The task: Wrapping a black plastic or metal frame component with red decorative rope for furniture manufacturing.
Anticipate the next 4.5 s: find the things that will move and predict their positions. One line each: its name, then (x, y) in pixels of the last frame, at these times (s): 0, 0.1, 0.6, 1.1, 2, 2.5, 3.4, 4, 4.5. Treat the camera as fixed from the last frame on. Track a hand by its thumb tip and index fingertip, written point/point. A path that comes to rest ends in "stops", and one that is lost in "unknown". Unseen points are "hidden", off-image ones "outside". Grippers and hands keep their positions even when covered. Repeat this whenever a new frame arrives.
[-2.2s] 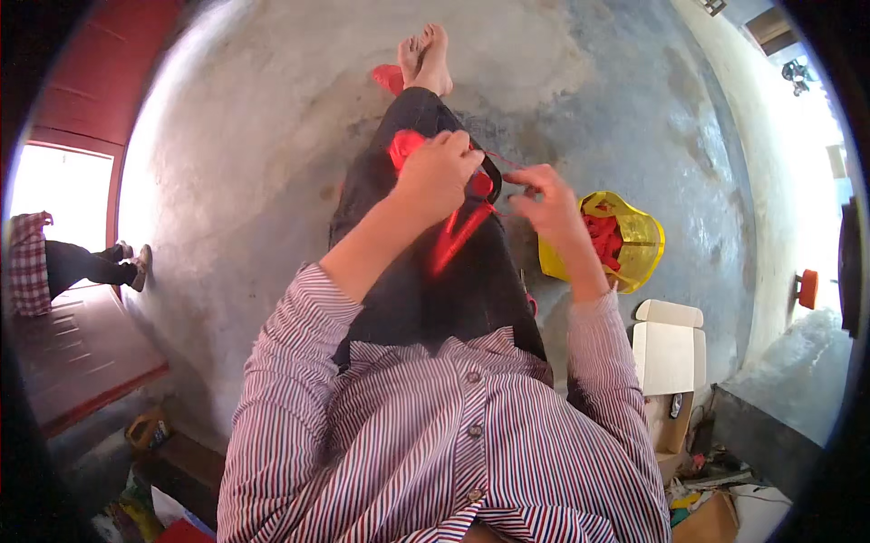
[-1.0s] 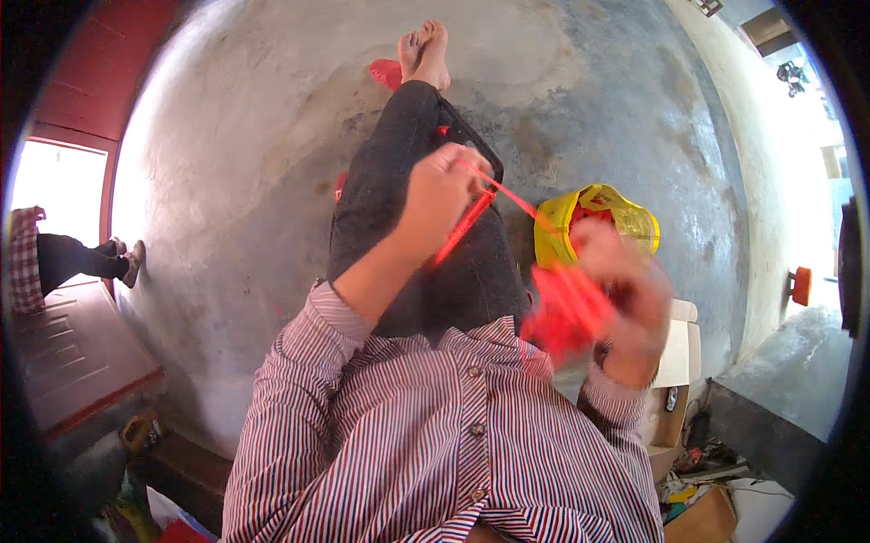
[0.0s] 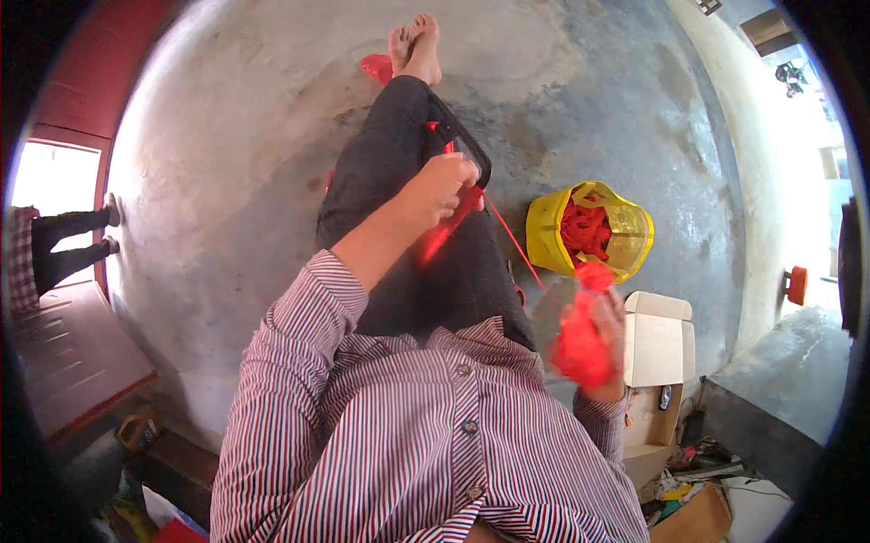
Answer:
red rope bundle: (585, 333) (568, 307) (495, 210) (489, 174) (550, 325) (476, 175) (604, 346) (504, 270) (406, 164)
left hand: (481, 171)/(475, 176) (480, 181)/(474, 184) (503, 221)/(510, 191) (463, 178)/(471, 151) (481, 182)/(487, 177) (458, 140)/(454, 154) (470, 177)/(470, 178) (512, 280)/(516, 251) (449, 187)/(462, 165)
right hand: (604, 285)/(581, 266) (579, 276)/(575, 259) (516, 228)/(490, 223) (494, 186)/(504, 164) (555, 314)/(560, 289) (489, 193)/(496, 161) (615, 320)/(611, 313) (515, 269)/(488, 268) (485, 190)/(484, 171)

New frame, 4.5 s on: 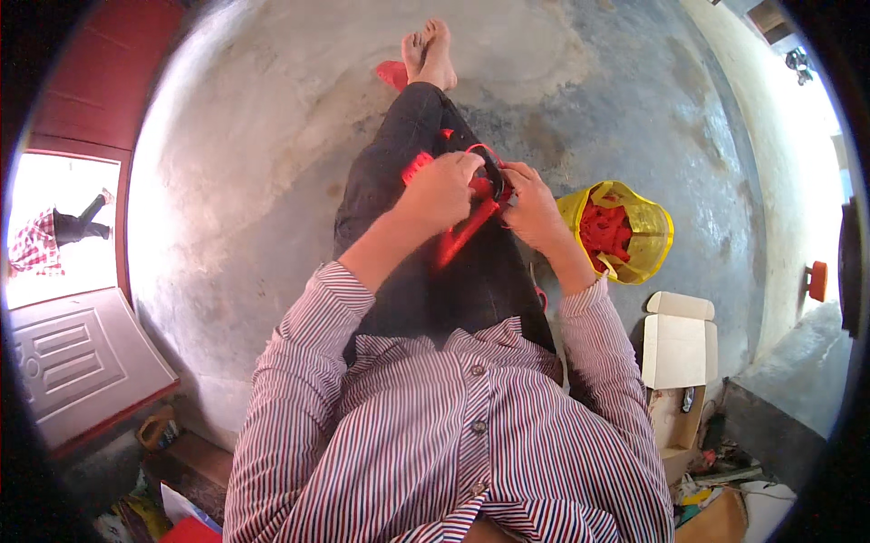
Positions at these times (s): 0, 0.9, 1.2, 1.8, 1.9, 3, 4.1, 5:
red rope bundle: (421, 170) (524, 237) (506, 283) (480, 188) (479, 186) (544, 289) (532, 446) (520, 220)
black frame partly wrapped in red rope: (487, 174) (483, 171) (489, 173) (484, 170) (484, 170) (484, 170) (485, 168) (484, 156)
left hand: (465, 191)/(477, 170) (496, 220)/(492, 198) (500, 218)/(495, 195) (471, 176)/(478, 191) (464, 150)/(457, 170) (528, 279)/(528, 252) (498, 217)/(492, 198) (482, 155)/(478, 187)
right hand: (501, 193)/(500, 175) (513, 224)/(509, 217) (489, 287)/(488, 270) (509, 208)/(506, 185) (497, 206)/(499, 178) (562, 277)/(542, 265) (574, 447)/(529, 411) (517, 202)/(509, 189)

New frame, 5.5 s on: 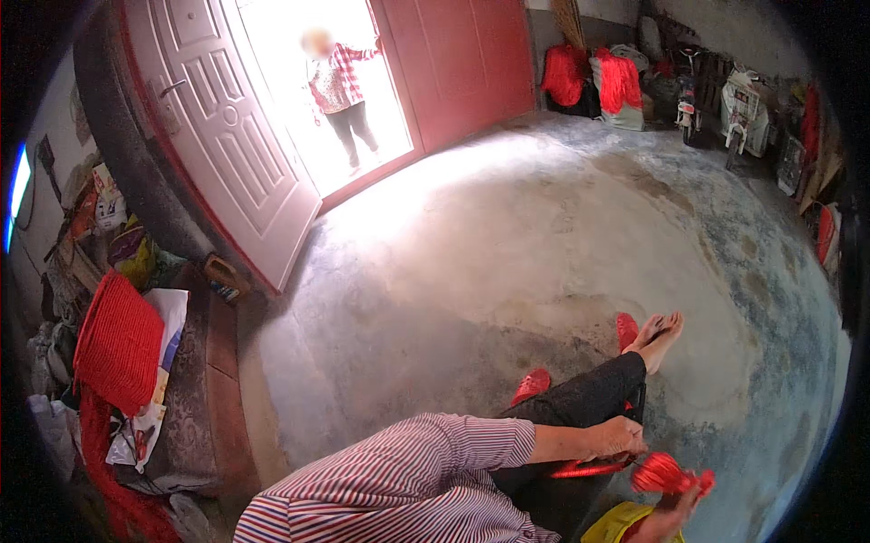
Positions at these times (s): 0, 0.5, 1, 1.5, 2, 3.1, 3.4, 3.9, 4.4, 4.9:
red rope bundle: (669, 476) (655, 488) (641, 500) (588, 411) (638, 503) (621, 450) (673, 493) outside (613, 444) (639, 475)
black frame partly wrapped in red rope: (635, 418) (629, 432) (624, 435) (624, 435) (623, 440) (630, 429) (626, 435) stops
left hand: (642, 446)/(622, 456) (618, 464)/(617, 466) (621, 511)/(627, 498) (598, 447)/(613, 441) (603, 474)/(607, 462) (628, 418)/(623, 427) (628, 439)/(615, 450) (613, 441)/(597, 451) (608, 434)/(623, 424) (604, 452)/(608, 443)
right hand: (689, 470)/(695, 458) (676, 330)/(675, 321) (684, 350)/(683, 340) (609, 463)/(628, 440) (663, 520)/(672, 504) (613, 463)/(632, 447) (691, 505)/(697, 490) outside (636, 487)/(623, 482) (644, 489)/(653, 482)

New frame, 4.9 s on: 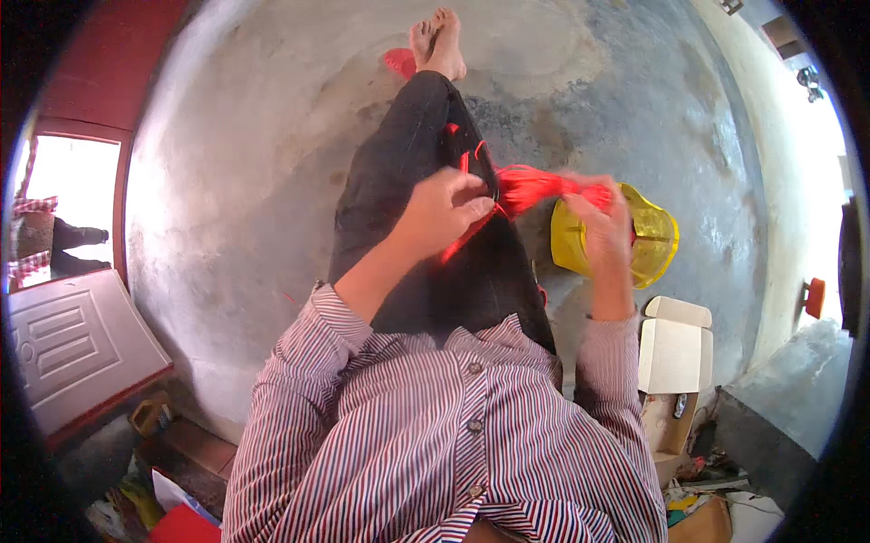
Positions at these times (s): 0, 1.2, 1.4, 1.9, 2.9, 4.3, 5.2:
red rope bundle: (551, 189) (551, 261) (554, 231) (485, 196) (521, 220) (566, 299) (411, 186)
black frame partly wrapped in red rope: (481, 170) (480, 161) (477, 150) (477, 150) (478, 154) (479, 163) (479, 163)
left hand: (483, 198)/(477, 184) (503, 211)/(495, 190) (475, 178)/(474, 174) (477, 149)/(474, 166) (487, 155)/(484, 171) (515, 261)/(504, 246) (448, 204)/(463, 186)
right hand: (570, 199)/(573, 185) (539, 273)/(538, 257) (557, 235)/(553, 220) (499, 210)/(501, 189) (550, 222)/(540, 203) (582, 275)/(566, 264) (500, 206)/(499, 192)

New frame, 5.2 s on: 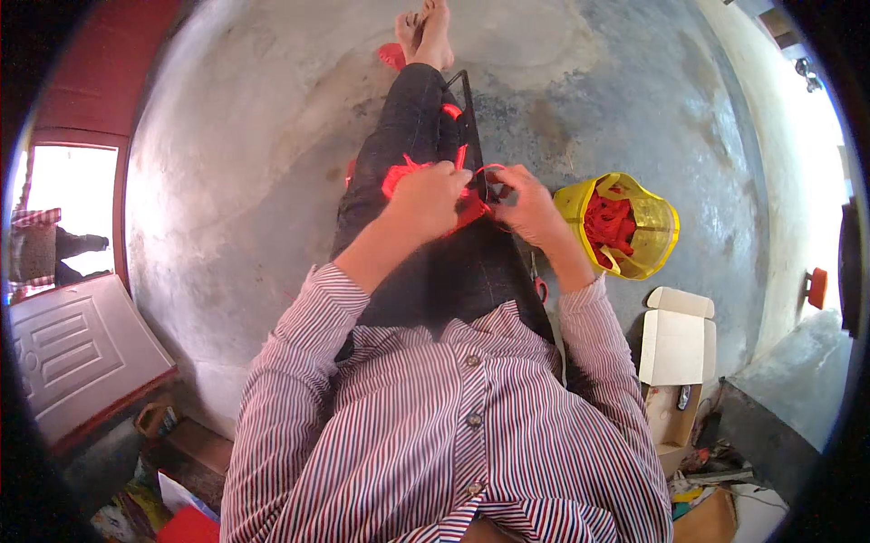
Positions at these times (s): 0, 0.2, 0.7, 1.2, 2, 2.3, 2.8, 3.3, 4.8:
red rope bundle: (405, 181) (505, 192) (563, 455) (546, 234) (592, 184) (625, 322) (516, 252) (458, 154) (517, 216)
left hand: (443, 198)/(458, 179) (472, 189)/(471, 164) (487, 222)/(477, 205) (462, 157)/(469, 163) (478, 166)/(471, 181) (463, 155)/(466, 184) (523, 266)/(524, 234) (434, 140)/(440, 110) (460, 184)/(466, 196)
right hand: (496, 198)/(495, 185) (509, 193)/(510, 171) (586, 475)/(534, 422) (556, 248)/(558, 230) (640, 184)/(629, 165) (639, 272)/(634, 270) (548, 234)/(513, 226) (572, 177)/(550, 166) (523, 225)/(520, 207)

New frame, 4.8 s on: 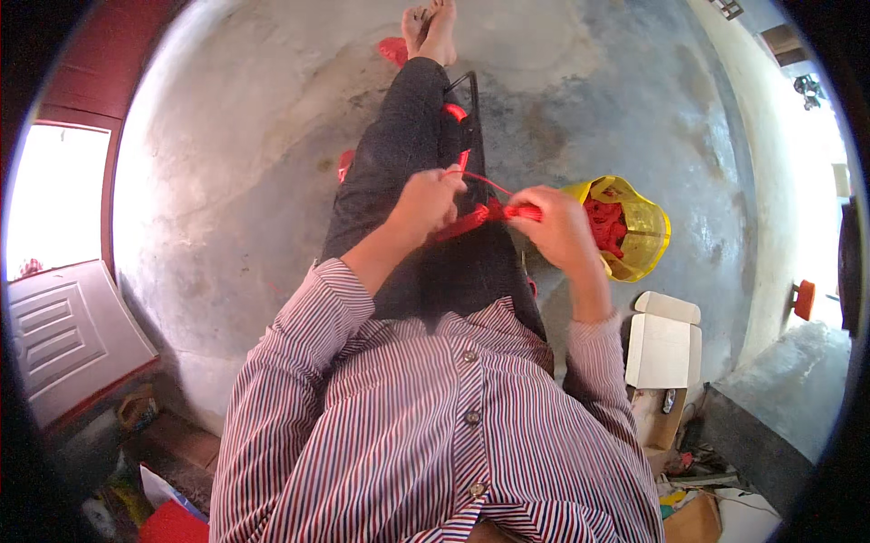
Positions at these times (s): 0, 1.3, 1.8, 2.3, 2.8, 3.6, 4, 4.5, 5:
red rope bundle: (514, 212) (575, 282) (436, 181) (627, 230) (536, 253) (481, 222) (496, 209) (661, 323) (514, 245)
black frame partly wrapped in red rope: (474, 155) (474, 155) (474, 155) (476, 154) (485, 175) stops
left hand: (459, 178)/(464, 191) (516, 271)/(507, 256) (436, 179)/(453, 163) (491, 225)/(487, 222) (486, 251)/(481, 240) (461, 199)/(463, 210) (468, 175)/(470, 188) (483, 206)/(472, 212) (522, 269)/(529, 230)
right hand: (519, 221)/(518, 204) (603, 263)/(581, 253) (507, 193)/(501, 173) (674, 230)/(672, 212) (522, 243)/(522, 226) (499, 229)/(491, 209) (500, 225)/(505, 198) (675, 304)/(662, 301) (538, 262)/(509, 248)

